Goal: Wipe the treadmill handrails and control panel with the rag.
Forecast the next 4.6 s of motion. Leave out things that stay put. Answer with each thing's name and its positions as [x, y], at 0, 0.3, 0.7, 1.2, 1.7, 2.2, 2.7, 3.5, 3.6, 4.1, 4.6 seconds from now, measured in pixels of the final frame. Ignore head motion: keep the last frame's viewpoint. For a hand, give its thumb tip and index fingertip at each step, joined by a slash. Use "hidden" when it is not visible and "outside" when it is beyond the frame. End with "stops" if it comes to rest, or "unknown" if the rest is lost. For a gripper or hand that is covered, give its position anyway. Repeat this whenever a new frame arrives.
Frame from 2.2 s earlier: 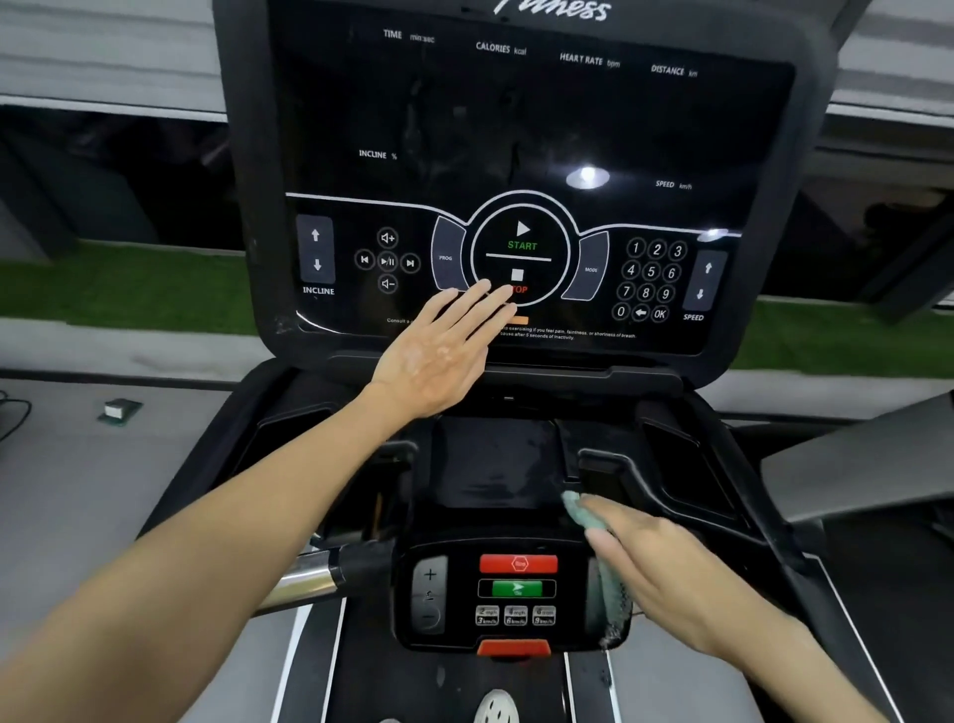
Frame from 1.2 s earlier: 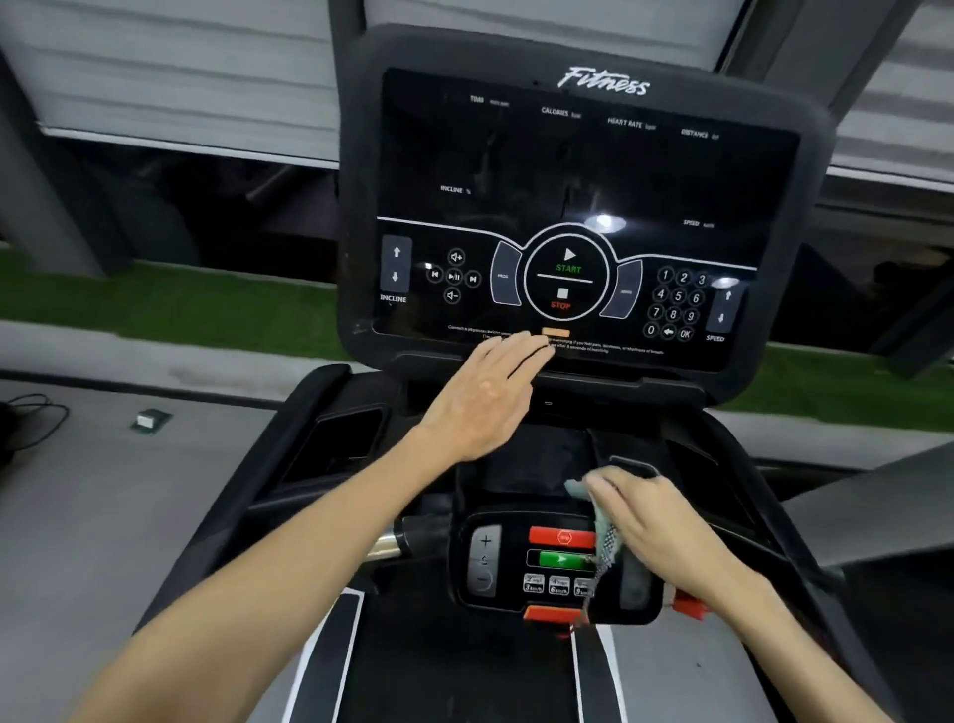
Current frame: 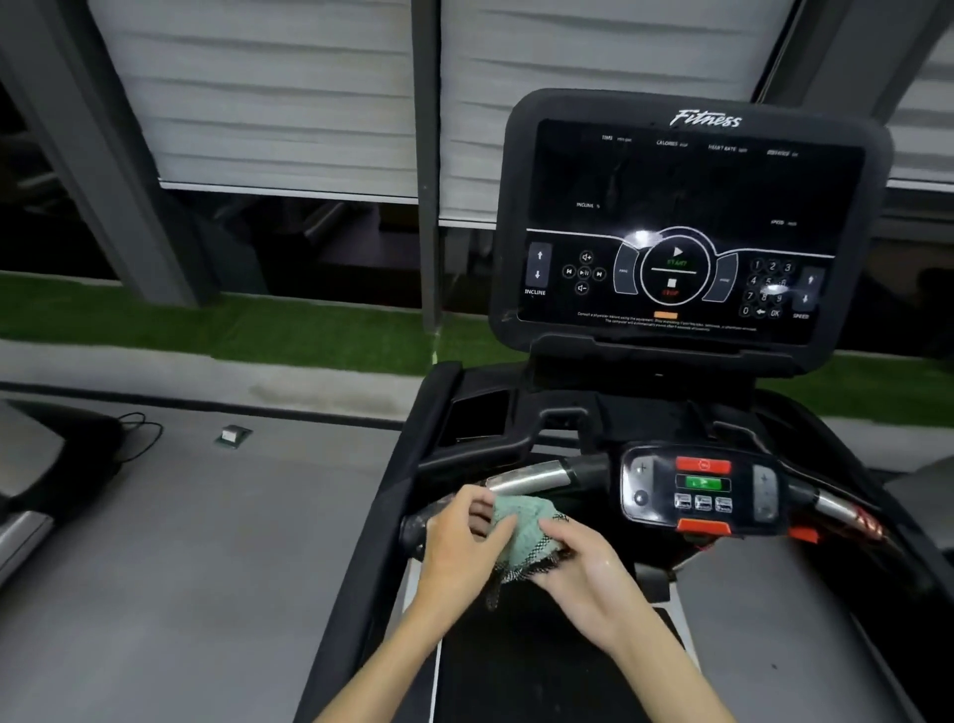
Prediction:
green rag with checkered trim: [525, 537] [585, 455] [573, 457] [536, 480] [478, 484] [451, 492] [429, 495] [427, 509] [468, 494] [421, 507] [426, 500]
left hand: [512, 515]/[502, 502] [409, 517]/[404, 481] [405, 522]/[386, 480] [403, 527]/[385, 480] [402, 526]/[386, 480] [406, 529]/[384, 481] [422, 560]/[381, 486] [416, 561]/[379, 487] [419, 559]/[379, 486] [420, 563]/[382, 489] [413, 550]/[381, 487]
right hand: [537, 525]/[510, 512] [579, 462]/[578, 427] [558, 481]/[574, 449] [542, 485]/[531, 451] [486, 503]/[476, 492] [452, 532]/[444, 483] [422, 535]/[404, 481] [466, 573]/[439, 513] [490, 543]/[474, 488] [445, 567]/[416, 513] [442, 566]/[413, 513]

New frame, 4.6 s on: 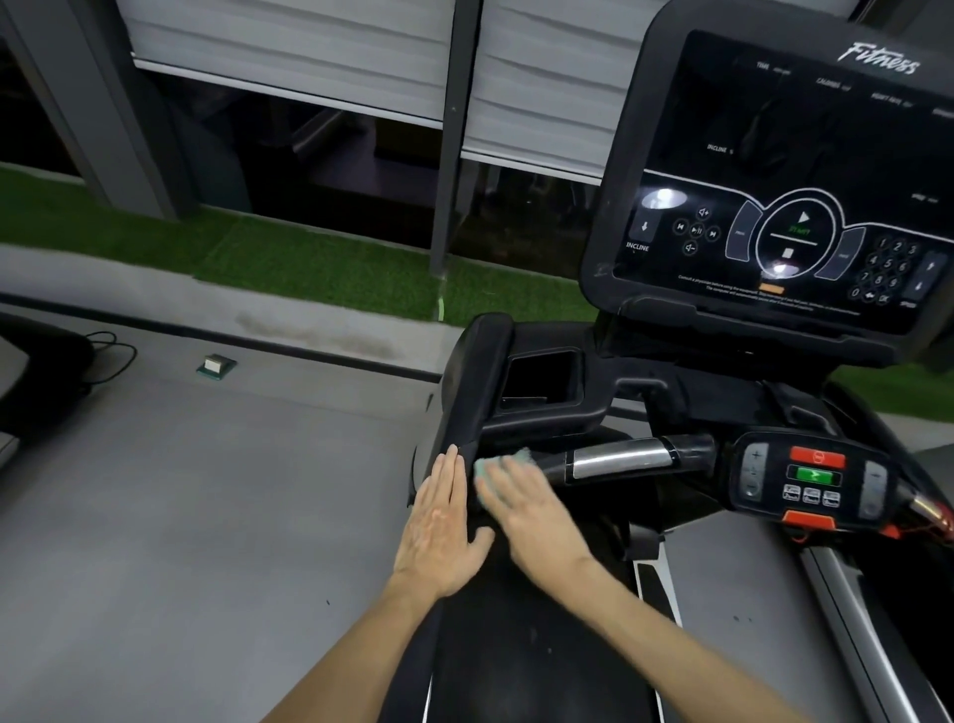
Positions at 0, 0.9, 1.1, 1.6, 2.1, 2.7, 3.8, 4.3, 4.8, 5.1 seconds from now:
green rag with checkered trim: [498, 467] [551, 450] [500, 476] [666, 429] [505, 455] [488, 472] [566, 461] [654, 449] [542, 446] [496, 468]
left hand: [485, 520]/[454, 451] [479, 504]/[455, 447] [472, 507]/[455, 449] [474, 502]/[454, 448] [467, 516]/[455, 450] stops
right hand: [517, 538]/[484, 481] [559, 480]/[546, 470] [507, 483]/[499, 463] [684, 466]/[670, 426] [490, 521]/[484, 483] [521, 533]/[485, 494] [572, 468]/[561, 468] [689, 519]/[650, 464] [529, 500]/[500, 464] [532, 554]/[490, 509]

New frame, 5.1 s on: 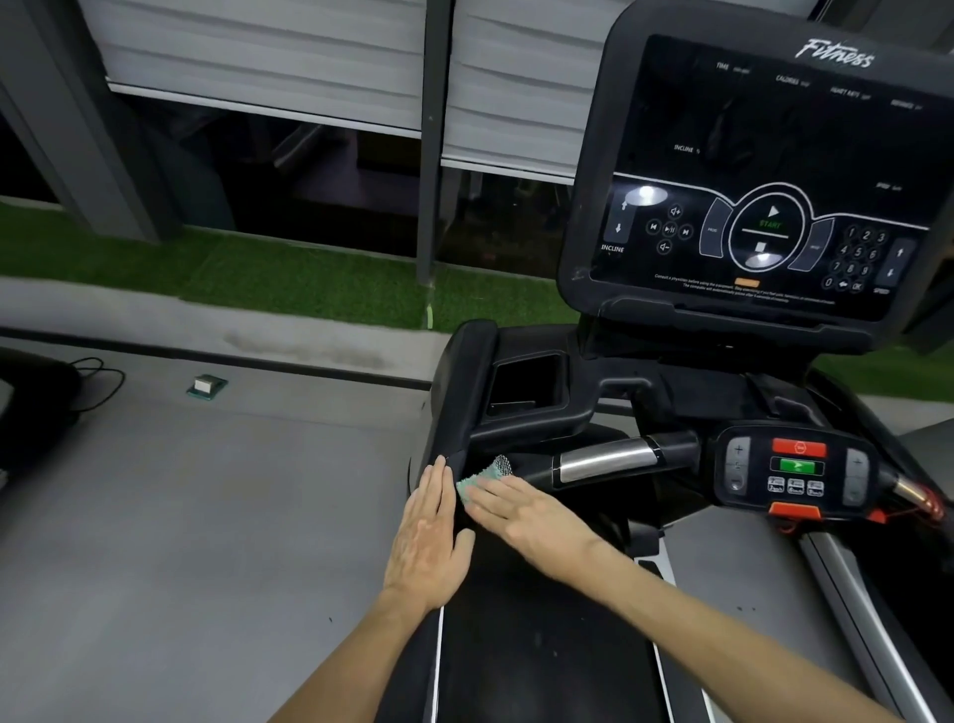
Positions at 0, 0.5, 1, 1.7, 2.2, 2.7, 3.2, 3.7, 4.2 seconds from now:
green rag with checkered trim: [484, 477] [662, 439] [540, 450] [569, 450] [632, 435] [570, 481] [798, 429] [892, 444] [732, 447]
left hand: [462, 524]/[444, 459] [468, 518]/[441, 456] [463, 521]/[446, 461] [457, 509]/[443, 458] [468, 497]/[444, 453] [551, 434]/[548, 402] [784, 412]/[783, 402] [880, 482]/[907, 433] [695, 522]/[675, 414]
right hand: [525, 561]/[480, 518] [708, 508]/[665, 439] [550, 504]/[517, 470] [602, 520]/[554, 455] [642, 510]/[612, 442] [578, 453]/[555, 422] [816, 433]/[803, 406] [901, 440]/[884, 417] [748, 473]/[744, 431]

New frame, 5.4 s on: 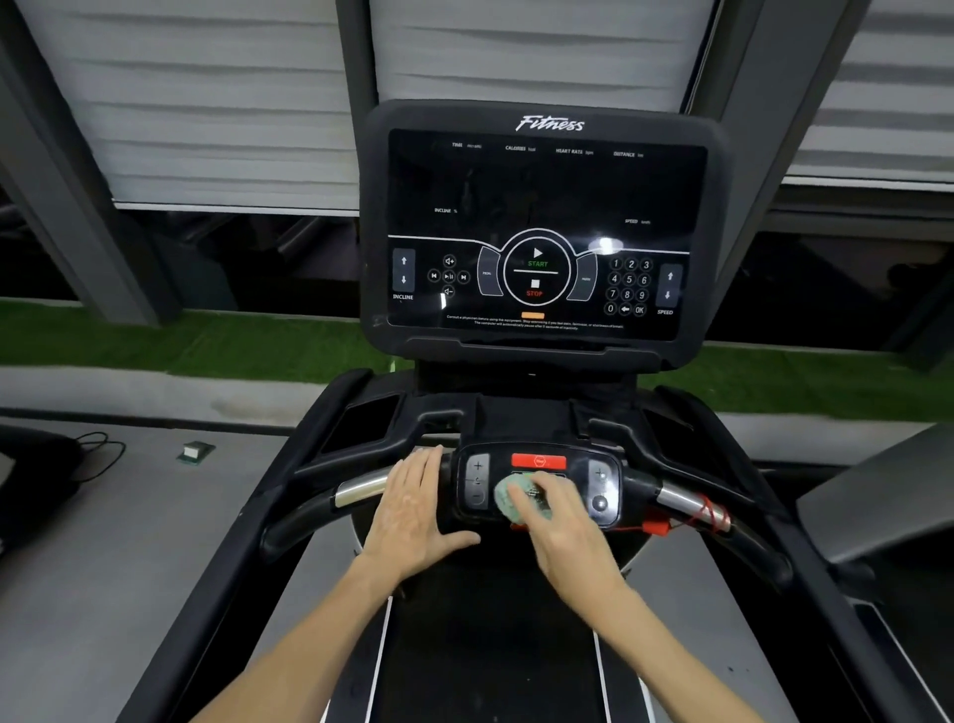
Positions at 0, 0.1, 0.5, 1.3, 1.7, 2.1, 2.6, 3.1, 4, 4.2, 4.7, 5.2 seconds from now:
green rag with checkered trim: [516, 496] [561, 496] [511, 498] [456, 460] [590, 512] [566, 518] [494, 520] [577, 441] [574, 451] [549, 412] [533, 373] [504, 293]
left hand: [482, 534]/[438, 446] [486, 535]/[437, 445] [486, 533]/[438, 449] [485, 528]/[449, 448] [485, 535]/[438, 445] [482, 532]/[436, 441] [473, 531]/[434, 439] [474, 530]/[437, 439] [464, 464]/[466, 408] [538, 397]/[544, 368] [503, 355]/[538, 330] [548, 310]/[504, 269]
right hand: [541, 529]/[518, 484] [583, 527]/[567, 485] [519, 536]/[511, 485] [461, 503]/[451, 449] [604, 557]/[592, 510] [569, 571]/[566, 516] [504, 571]/[494, 519] [578, 475]/[577, 437] [576, 468]/[575, 426] [552, 411]/[546, 382] [566, 366]/[555, 351] [534, 230]/[532, 235]

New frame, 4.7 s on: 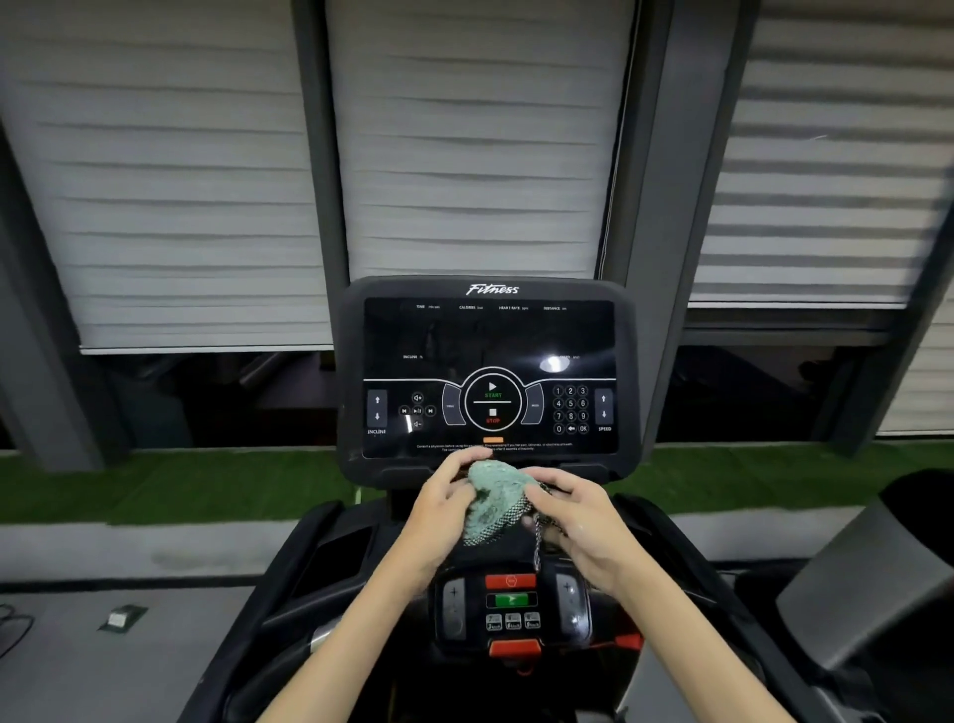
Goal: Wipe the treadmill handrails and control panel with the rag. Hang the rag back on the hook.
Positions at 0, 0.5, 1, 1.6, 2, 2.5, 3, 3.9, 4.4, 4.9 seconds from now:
green rag with checkered trim: [496, 498] [467, 435] [380, 426] [177, 491] outside hidden hidden hidden hidden hidden
left hand: [470, 484]/[497, 460] [502, 447]/[465, 416] [365, 391]/[384, 405] [171, 428]/[182, 429] outside unknown
right hand: [523, 490]/[512, 477] [486, 388]/[485, 391] [402, 356]/[404, 391] [163, 392]/[162, 400] outside unknown

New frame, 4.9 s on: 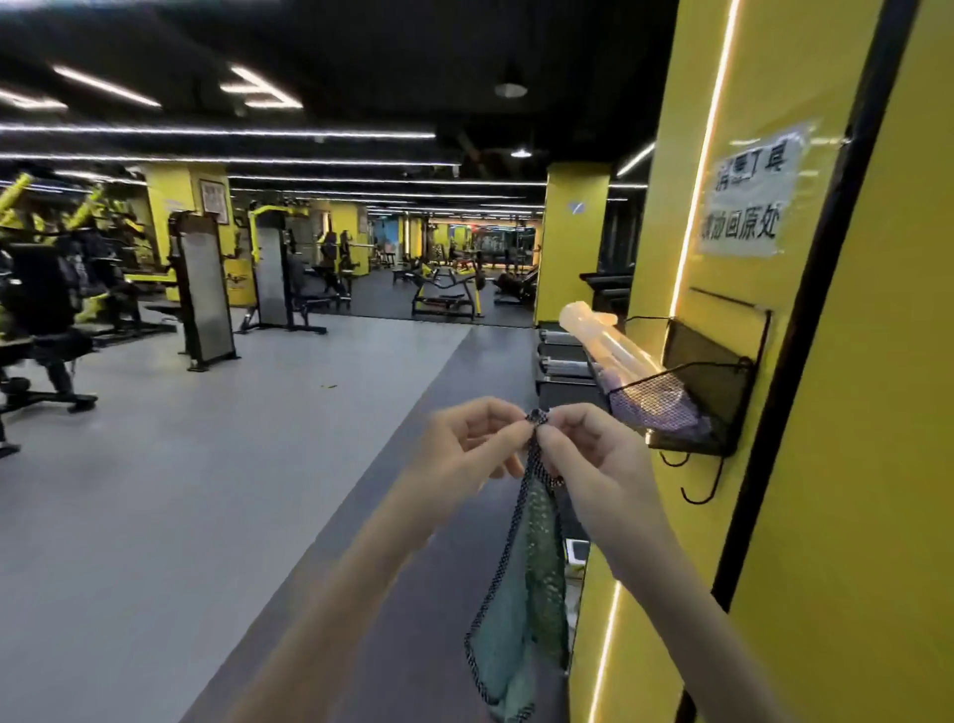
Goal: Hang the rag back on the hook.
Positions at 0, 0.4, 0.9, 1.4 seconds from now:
green rag with checkered trim: [522, 589] [531, 487] [579, 546] [622, 555]
left hand: [524, 427]/[528, 435] [577, 409]/[582, 417] [642, 475]/[639, 479] [687, 487]/[684, 506]
right hand: [536, 429]/[531, 434] [577, 406]/[571, 415] [644, 479]/[633, 483] [702, 504]/[684, 502]

